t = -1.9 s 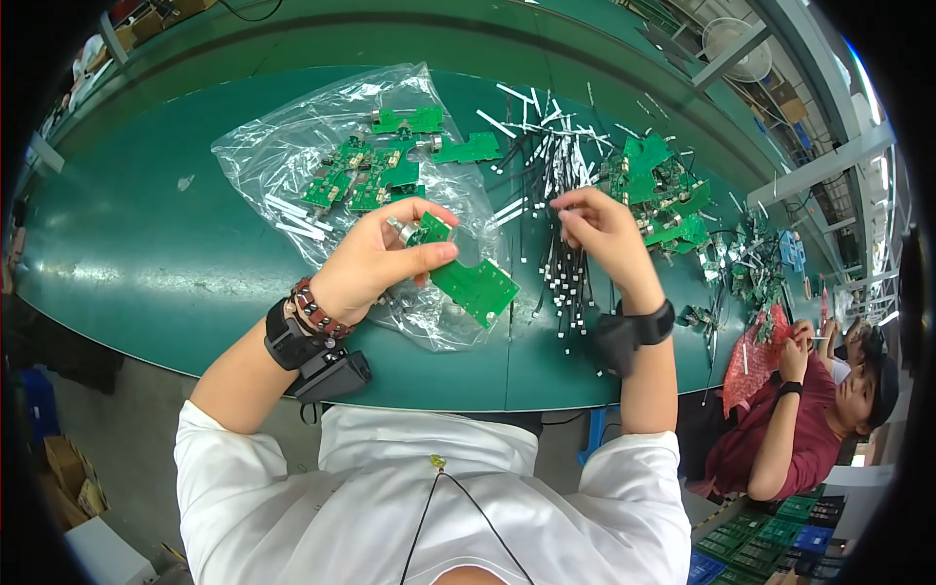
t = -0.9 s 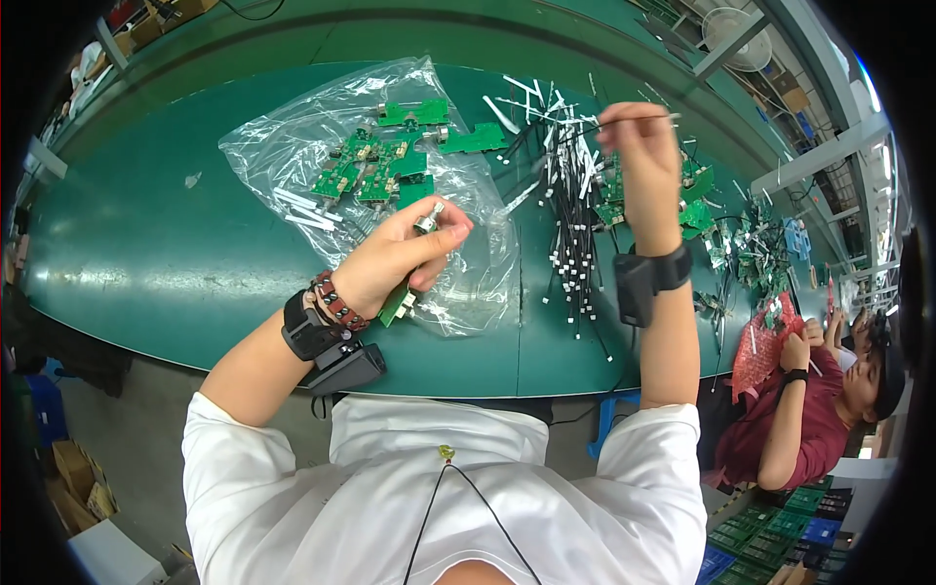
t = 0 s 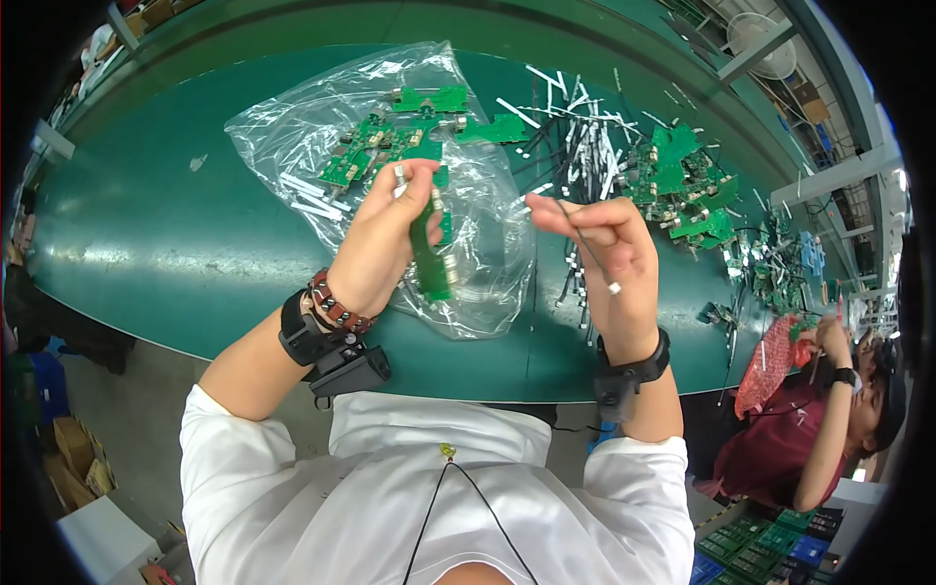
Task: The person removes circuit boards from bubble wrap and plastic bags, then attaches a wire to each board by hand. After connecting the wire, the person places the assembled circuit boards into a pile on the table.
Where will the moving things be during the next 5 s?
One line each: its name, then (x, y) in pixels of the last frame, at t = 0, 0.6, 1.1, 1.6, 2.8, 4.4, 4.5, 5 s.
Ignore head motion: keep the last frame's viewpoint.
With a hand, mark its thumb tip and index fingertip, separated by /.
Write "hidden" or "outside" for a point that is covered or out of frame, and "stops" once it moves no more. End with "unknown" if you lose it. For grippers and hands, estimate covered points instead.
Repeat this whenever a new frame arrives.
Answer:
green circuit board: (426, 246) (430, 231) (441, 223) (452, 213) (452, 230) (490, 227) (499, 228) (712, 183)
black wire with white label: (572, 227) (575, 225) (580, 222) (567, 327) (531, 354) (585, 229) (598, 225) (761, 220)
left hand: (432, 180)/(437, 170) (433, 186)/(461, 178) (429, 180)/(458, 193) (459, 223)/(468, 200) (472, 253)/(487, 208) (515, 262)/(521, 234) (511, 256)/(516, 226) (386, 184)/(386, 153)
right hand: (578, 241)/(580, 220) (561, 241)/(543, 246) (555, 228)/(547, 232) (502, 285)/(511, 271) (488, 282)/(503, 282) (567, 245)/(571, 246) (574, 239)/(577, 237) (750, 197)/(748, 200)

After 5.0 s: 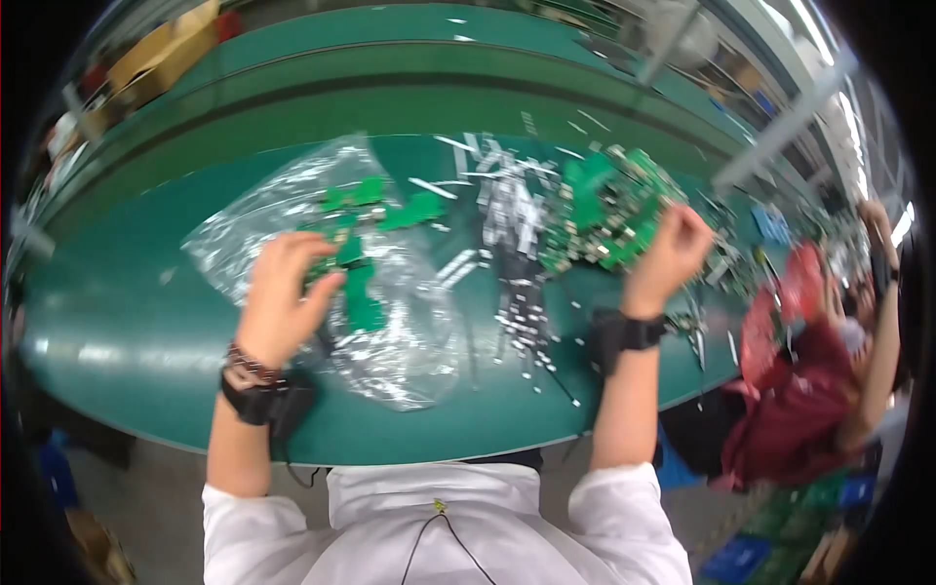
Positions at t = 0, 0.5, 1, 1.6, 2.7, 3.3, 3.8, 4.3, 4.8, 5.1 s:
black wire with white label: (693, 227) (667, 211) hidden hidden hidden hidden hidden hidden hidden hidden
green circuit board: (316, 266) (316, 266) (305, 246) (275, 241) (428, 308) (386, 320) (419, 354) (410, 353) (410, 335) (396, 326)
black wire with white label: hidden hidden hidden (491, 258) (554, 218) (563, 234) (471, 312) (466, 307) (449, 285) (427, 275)
left hand: (331, 279)/(327, 253) (323, 261)/(314, 231) (298, 258)/(294, 227) (297, 240)/(262, 201) (439, 324)/(433, 276) (405, 335)/(405, 289) (439, 381)/(443, 371) (434, 375)/(435, 372) (433, 345)/(433, 342) (417, 328)/(417, 321)
right hand: (676, 208)/(675, 211) (649, 199)/(656, 193) (531, 238)/(533, 231) (497, 264)/(495, 261) (564, 218)/(559, 212) (597, 203)/(577, 200) (517, 242)/(497, 248) (499, 256)/(480, 261) (436, 336)/(440, 313) (425, 360)/(428, 349)

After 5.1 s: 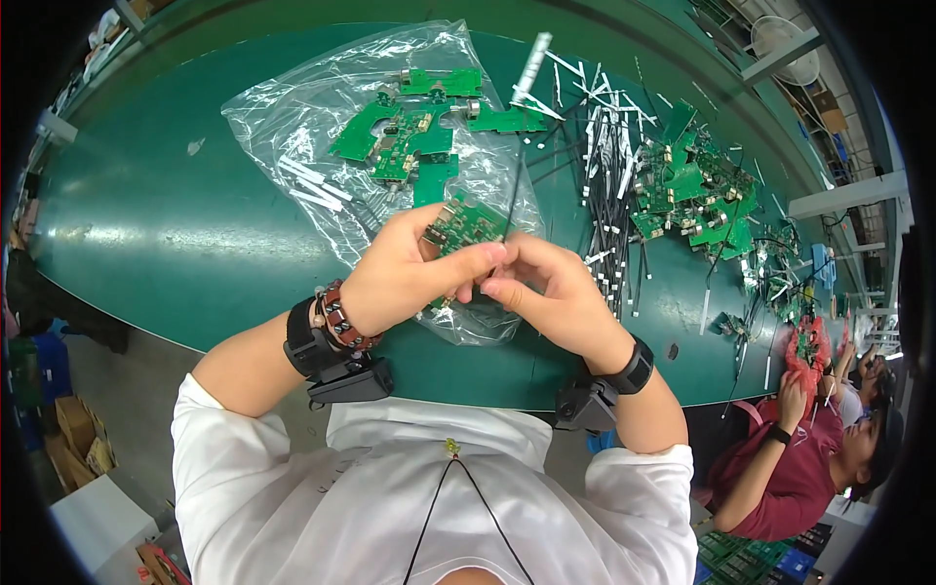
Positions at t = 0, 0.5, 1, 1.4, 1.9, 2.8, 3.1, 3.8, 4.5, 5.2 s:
green circuit board: (462, 241) (470, 282) (484, 257) (453, 237) (464, 272) (463, 296) (466, 275) (469, 299) (470, 240) (503, 227)
black wire with white label: (515, 190) (585, 255) (616, 223) (635, 328) (625, 367) (557, 373) (575, 347) (555, 359) (509, 385) (523, 337)
left hand: (493, 251)/(491, 242) (481, 236)/(503, 255) (495, 255)/(521, 219) (487, 256)/(495, 178) (492, 282)/(520, 203) (493, 307)/(513, 263) (491, 286)/(494, 239) (494, 318)/(505, 266) (496, 281)/(501, 233) (520, 269)/(512, 271)
right hand: (488, 290)/(494, 277) (529, 255)/(534, 246) (547, 242)/(553, 234) (527, 279)/(541, 277) (526, 283)/(545, 283) (517, 294)/(531, 307) (527, 270)/(543, 256) (527, 288)/(507, 283) (521, 262)/(517, 261) (530, 267)/(527, 256)

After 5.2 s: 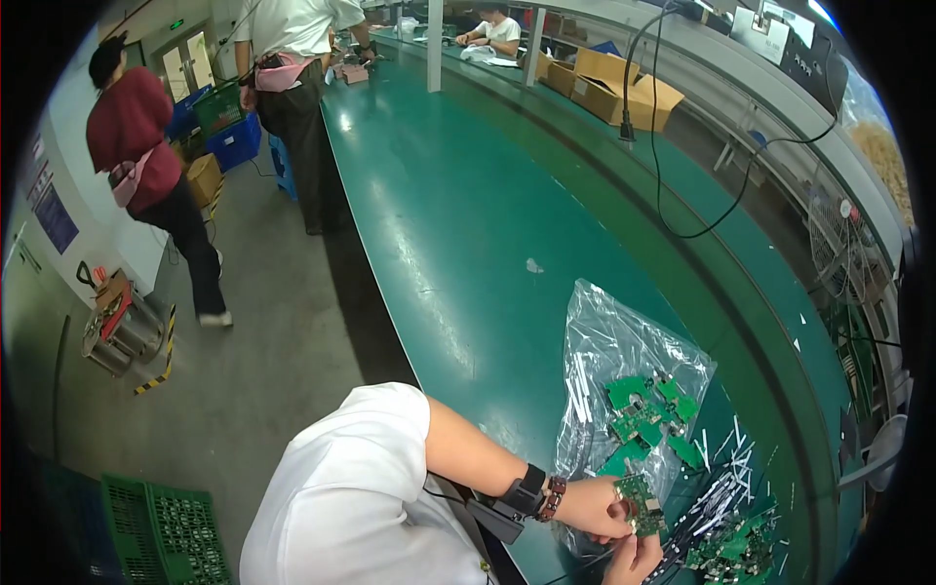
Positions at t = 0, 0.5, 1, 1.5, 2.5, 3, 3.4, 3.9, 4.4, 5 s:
green circuit board: (639, 505) (641, 506) (640, 506) (634, 509) (632, 474) (619, 488) (617, 495) (615, 502) (622, 494) (632, 488)
black wire with white label: (585, 566) hidden hidden hidden (623, 550) (623, 546) (627, 541) (616, 543) (611, 551) (617, 560)
left hand: (628, 532)/(622, 529) (630, 531)/(597, 527) (619, 532)/(600, 517) (613, 533)/(603, 521) (638, 490)/(640, 494) (624, 503)/(624, 500) (627, 506)/(605, 515) (620, 515)/(602, 511) (617, 512)/(615, 506) (628, 507)/(610, 516)
right hand: (630, 535)/(631, 528) (627, 534)/(625, 531) (622, 531)/(618, 533) (621, 532)/(619, 541) (604, 548)/(606, 549) (604, 536)/(600, 543) (615, 535)/(608, 541) (604, 538)/(605, 536) (609, 533)/(613, 522) (624, 525)/(634, 516)

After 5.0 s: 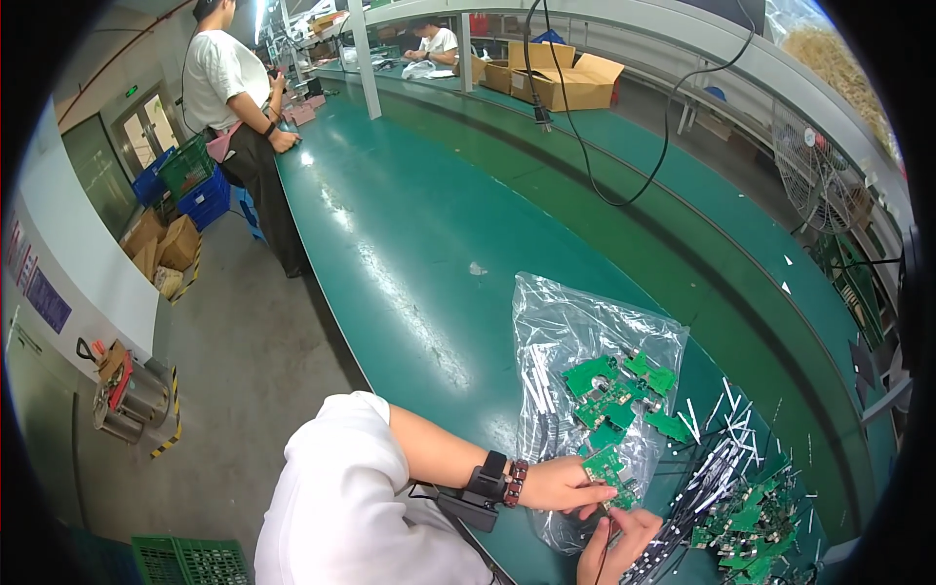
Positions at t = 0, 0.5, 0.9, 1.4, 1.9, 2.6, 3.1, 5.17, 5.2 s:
green circuit board: (610, 477) (599, 473) (772, 533) (760, 523) (766, 529) hidden hidden hidden hidden
black wire with white label: (604, 553) (631, 507) (832, 535) (797, 496) hidden hidden hidden hidden hidden
green circuit board: (603, 405) (603, 405) (603, 405) (602, 395) (611, 380) (621, 404) (640, 479) (623, 504) (622, 505)
black wire with white label: hidden hidden hidden hidden (679, 518) (773, 499) (691, 511) outside outside
left hand: (607, 497)/(591, 508) (572, 518)/(573, 524) (580, 519)/(571, 525) (603, 413)/(624, 386) (604, 398)/(608, 383) (624, 426)/(630, 410) (633, 482)/(647, 457) (658, 535)/(678, 506) (657, 538)/(678, 508)
right hand: (607, 516)/(615, 506) (622, 495)/(625, 494) (823, 532)/(819, 529) (801, 494)/(807, 497) (693, 514)/(699, 509) (780, 489)/(778, 487) (694, 508)/(679, 510) (635, 550)/(653, 553) (634, 550)/(652, 553)

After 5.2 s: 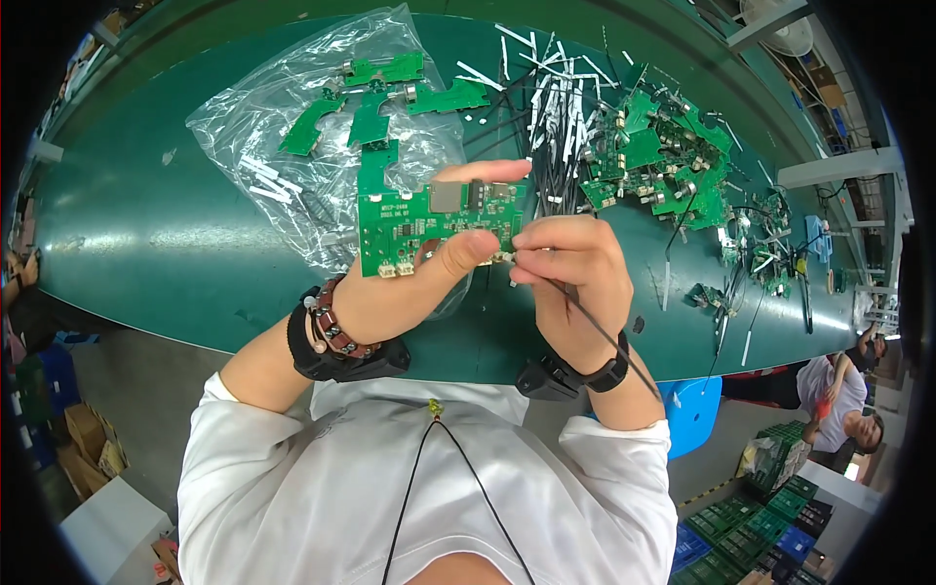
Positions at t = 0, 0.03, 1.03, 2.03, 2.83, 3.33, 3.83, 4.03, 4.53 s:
green circuit board: (442, 222) (443, 224) (467, 236) (602, 171) (680, 159) hidden hidden hidden hidden
black wire with white label: (608, 339) (608, 341) (554, 345) (701, 158) hidden hidden hidden hidden hidden
green circuit board: (309, 124) (309, 124) (309, 124) (309, 124) (320, 120) (354, 164) (357, 203) (349, 211) (408, 227)
black wire with white label: hidden hidden hidden hidden hidden (554, 133) (538, 81) (568, 100) (473, 177)
left hand: (493, 233)/(511, 175) (495, 238)/(512, 178) (512, 245)/(518, 221) (501, 263)/(505, 242) (325, 123)/(311, 105) (351, 150)/(358, 125) (397, 190)/(382, 198) (400, 191)/(387, 202) (485, 224)/(508, 222)
right hand: (508, 265)/(528, 257) (507, 266)/(526, 259) (518, 245)/(526, 250) (663, 155)/(668, 162) (702, 82)/(715, 71) (581, 138)/(566, 129) (646, 93)/(630, 73) (668, 77)/(655, 58) (534, 110)/(522, 99)

